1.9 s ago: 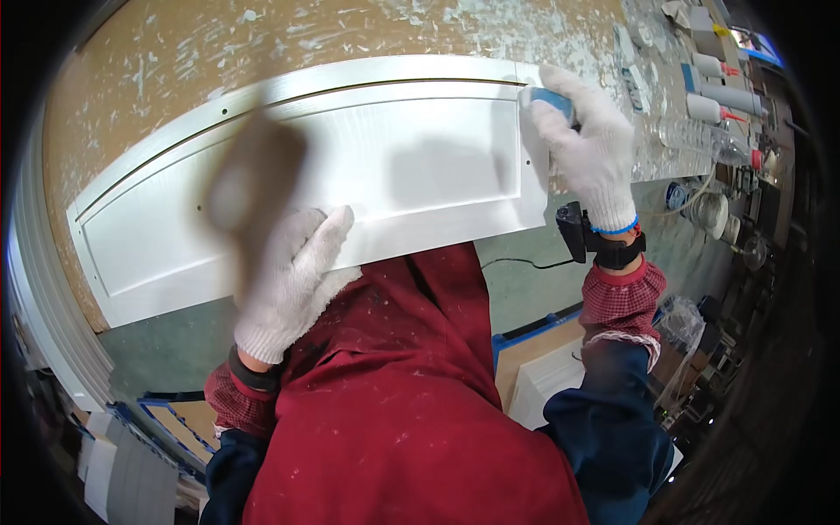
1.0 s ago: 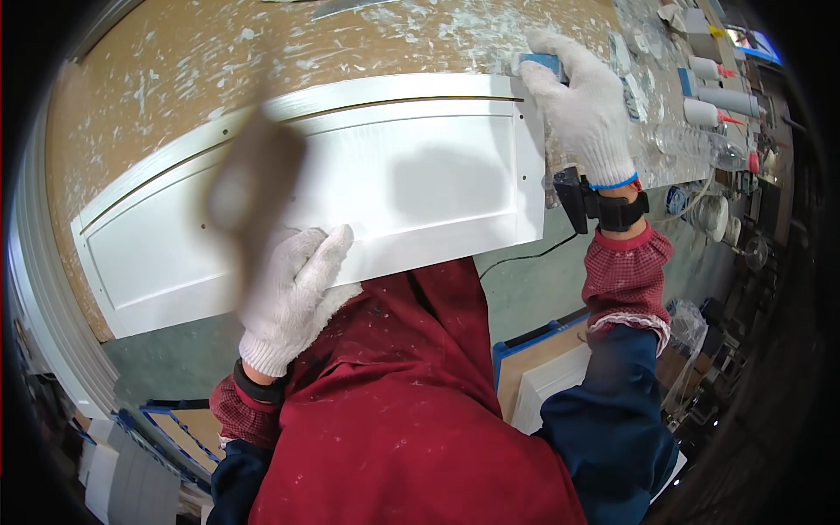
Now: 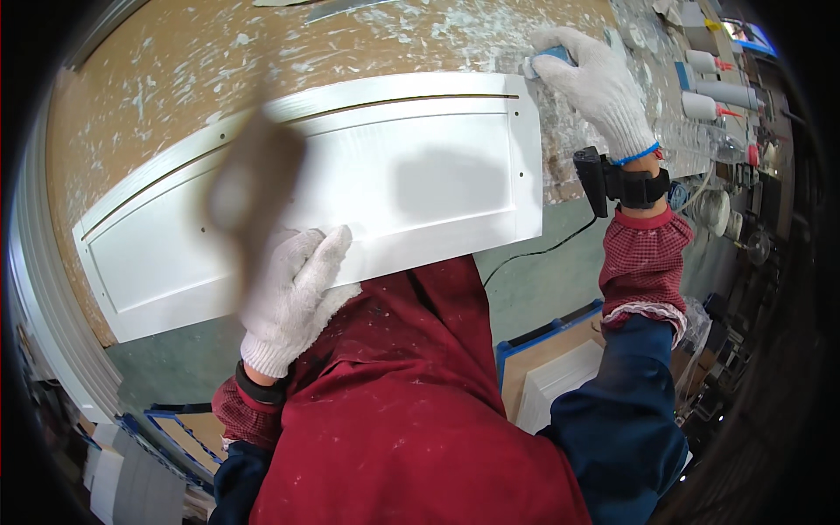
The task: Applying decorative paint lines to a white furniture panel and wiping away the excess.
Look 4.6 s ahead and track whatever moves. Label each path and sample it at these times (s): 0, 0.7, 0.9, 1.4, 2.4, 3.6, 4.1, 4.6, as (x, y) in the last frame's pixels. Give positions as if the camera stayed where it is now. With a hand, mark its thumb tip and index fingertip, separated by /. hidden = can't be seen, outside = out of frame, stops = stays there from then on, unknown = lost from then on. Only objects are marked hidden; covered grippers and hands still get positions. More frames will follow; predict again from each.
blue sanding sponge: (547, 59) (552, 59) (552, 63) (541, 63) (541, 74) (520, 67) (478, 49) (266, 83)
white knit glove with blue cuff: (601, 87) (605, 88) (608, 89) (600, 87) (601, 98) (584, 88) (555, 62) (340, 46)
red checkered sleeve cover: (644, 268) (646, 269) (649, 270) (649, 269) (649, 276) (648, 272) (642, 262) (593, 188)
black wrist camera with strap: (612, 184) (618, 183) (622, 181) (620, 183) (621, 192) (614, 183) (601, 172) (463, 113)
right hand: (536, 61)/(538, 48) (546, 61)/(540, 38) (546, 65)/(532, 43) (539, 65)/(521, 42) (541, 74)/(526, 56) (518, 73)/(501, 57) (479, 57)/(456, 29) (269, 87)/(255, 73)

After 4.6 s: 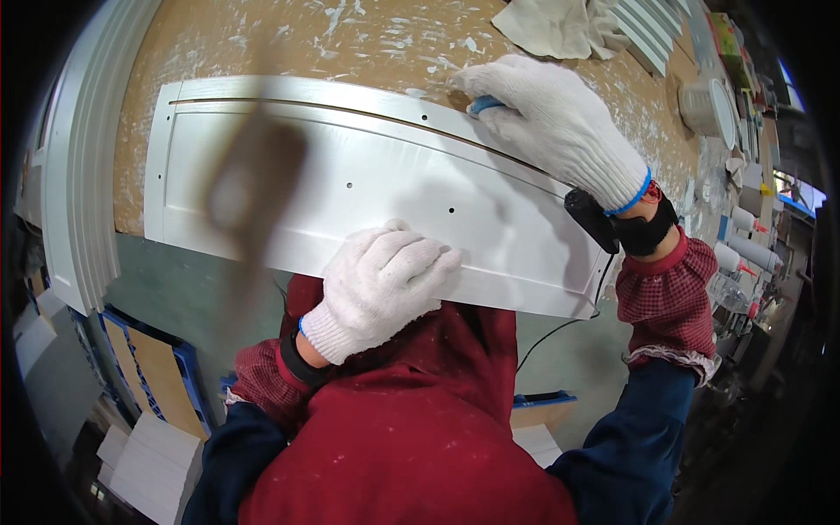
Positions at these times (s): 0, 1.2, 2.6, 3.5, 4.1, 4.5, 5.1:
blue sanding sponge: (486, 104) (589, 154) (449, 76) (431, 61) (366, 53) (348, 43) (308, 44)
white knit glove with blue cuff: (562, 125) (637, 186) (523, 92) (506, 70) (446, 51) (427, 34) (379, 27)
red checkered sleeve cover: (668, 304) (677, 349) (641, 313) (644, 296) (623, 271) (621, 255) (595, 225)
black wrist camera with strap: (617, 226) (653, 274) (583, 207) (579, 188) (531, 163) (521, 146) (478, 119)
left hand: (424, 286)/(453, 257) (416, 299)/(450, 264) (431, 283)/(453, 258) (431, 284)/(452, 260) (434, 274)/(451, 263) (440, 277)/(449, 266) (446, 268)/(442, 267)
right hand: (488, 110)/(479, 88) (584, 156)/(577, 130) (436, 83)/(426, 58) (418, 73)/(408, 50) (360, 63)/(349, 42) (340, 52)/(333, 37) (301, 55)/(300, 39)

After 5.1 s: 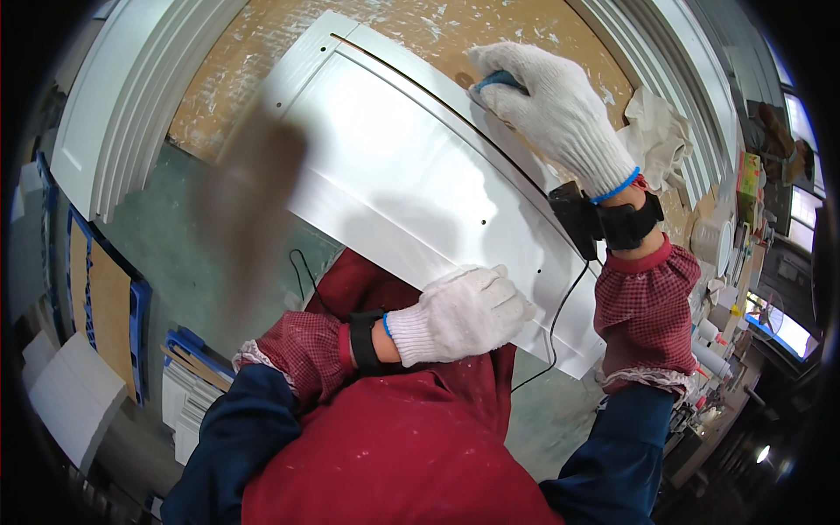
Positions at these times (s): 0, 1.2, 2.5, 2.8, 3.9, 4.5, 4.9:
blue sanding sponge: (496, 81) (469, 60) outside outside outside outside outside
white knit glove with blue cuff: (562, 112) (536, 84) outside (454, 1) outside outside outside
red checkered sleeve cover: (646, 315) (644, 302) (613, 218) (625, 225) (602, 201) (606, 203) (616, 204)
black wrist camera with strap: (598, 220) (585, 202) (510, 103) (531, 111) (487, 81) (494, 86) (503, 75)
right hand: (491, 88)/(485, 69) (459, 65)/(453, 41) (359, 5)/outside (373, 5)/outside outside outside outside

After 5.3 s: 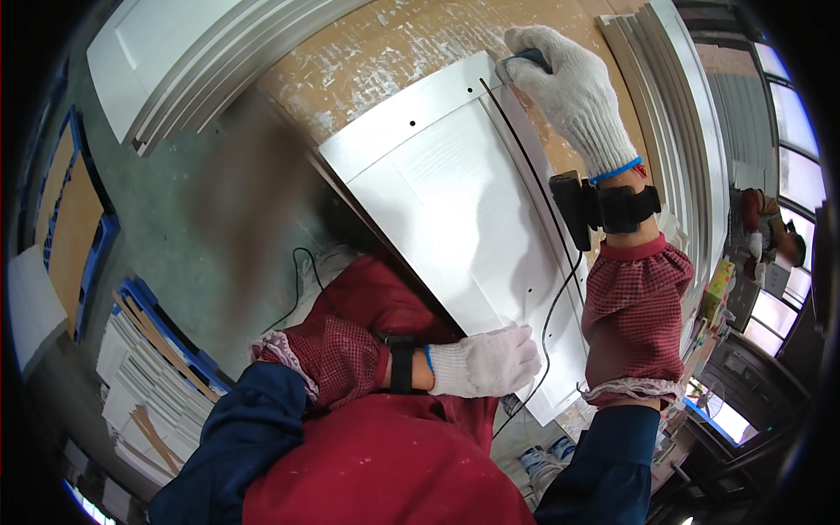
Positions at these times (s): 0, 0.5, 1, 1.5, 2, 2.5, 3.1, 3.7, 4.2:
blue sanding sponge: (525, 59) (656, 177) (724, 300) hidden hidden hidden hidden hidden hidden
white knit glove with blue cuff: (577, 94) (603, 157) (680, 307) (639, 348) (627, 340) (643, 315) (647, 329) (648, 330) (642, 320)
red checkered sleeve cover: (635, 319) (604, 354) (591, 431) (540, 429) (532, 418) (550, 394) (559, 426) (560, 399) (546, 394)
black wrist camera with strap: (595, 209) (582, 248) (615, 363) (583, 373) (581, 352) (595, 317) (599, 334) (608, 329) (598, 321)
left hand: (510, 373)/(522, 362) (507, 364)/(514, 361) (484, 368)/(522, 361) (533, 414)/(555, 379) (524, 426)/(531, 394) (510, 478)/(549, 442) (522, 456)/(533, 449) (472, 508)/(489, 495) (471, 511)/(480, 498)
right hand: (513, 64)/(518, 41) (566, 100)/(565, 90) (706, 256)/(708, 236) (687, 323)/(694, 310) (666, 314)/(668, 308) (667, 298)/(666, 293) (665, 310)/(663, 307) (676, 307)/(669, 304) (663, 298)/(663, 293)

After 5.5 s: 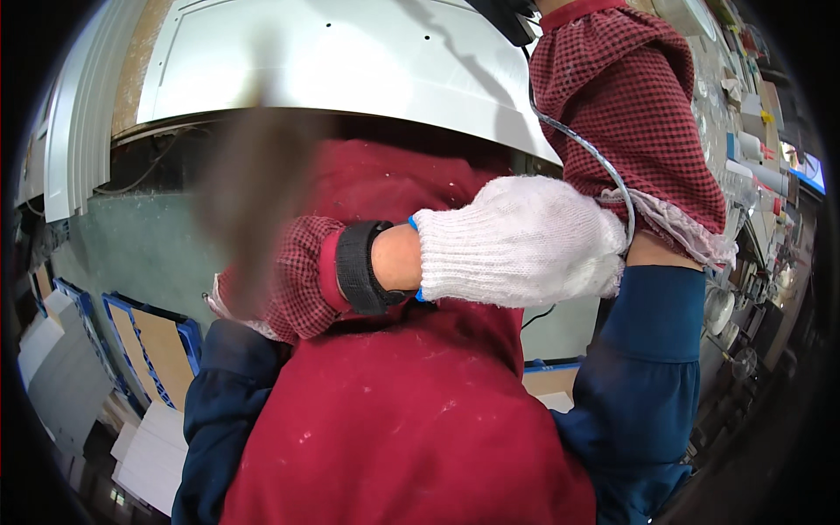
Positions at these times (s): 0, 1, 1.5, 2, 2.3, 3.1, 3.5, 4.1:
white knit glove with blue cuff: hidden outside (496, 2) (396, 45) outside outside stops
red checkered sleeve cover: (627, 125) (602, 171) (602, 194) (604, 217) (627, 268) (561, 193) (559, 193) (577, 206)
black wrist camera with strap: (509, 16) (557, 52) (542, 99) (515, 146) (561, 209) (534, 75) (534, 57) outside
left hand: (601, 282)/(589, 259) (491, 220)/(493, 201) (388, 28)/(393, 22) outside outside (520, 98)/(505, 31) (508, 74)/(514, 8) (440, 1)/outside

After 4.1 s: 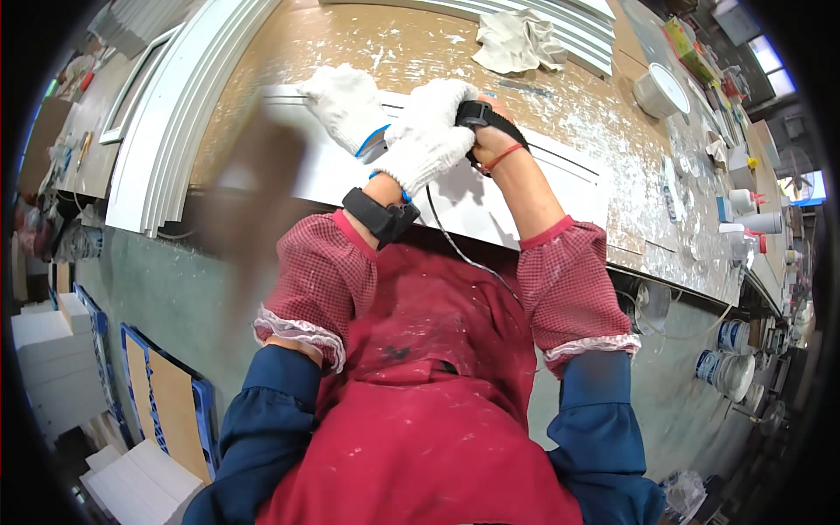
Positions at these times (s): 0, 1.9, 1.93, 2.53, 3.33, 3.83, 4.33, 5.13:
red checkered sleeve cover: (572, 291) (486, 132) (470, 120) (418, 108) (426, 63) (410, 90) (424, 101) (421, 148)
black wrist camera with strap: (486, 126) (375, 92) (364, 91) (341, 75) (415, 116) (381, 135) (374, 154) (378, 189)
left hand: (460, 133)/(465, 105) (367, 58)/(383, 62) (361, 56)/(376, 61) (340, 42)/(363, 50) (420, 112)/(419, 112) (396, 83)/(397, 94) (378, 134)/(373, 118) (386, 141)/(396, 139)
right hand: (448, 97)/(435, 92) (424, 143)/(418, 137) (431, 151)/(425, 146) (462, 93)/(472, 48) (417, 72)/(421, 57) (424, 145)/(418, 131) (403, 170)/(400, 164) (425, 158)/(413, 120)

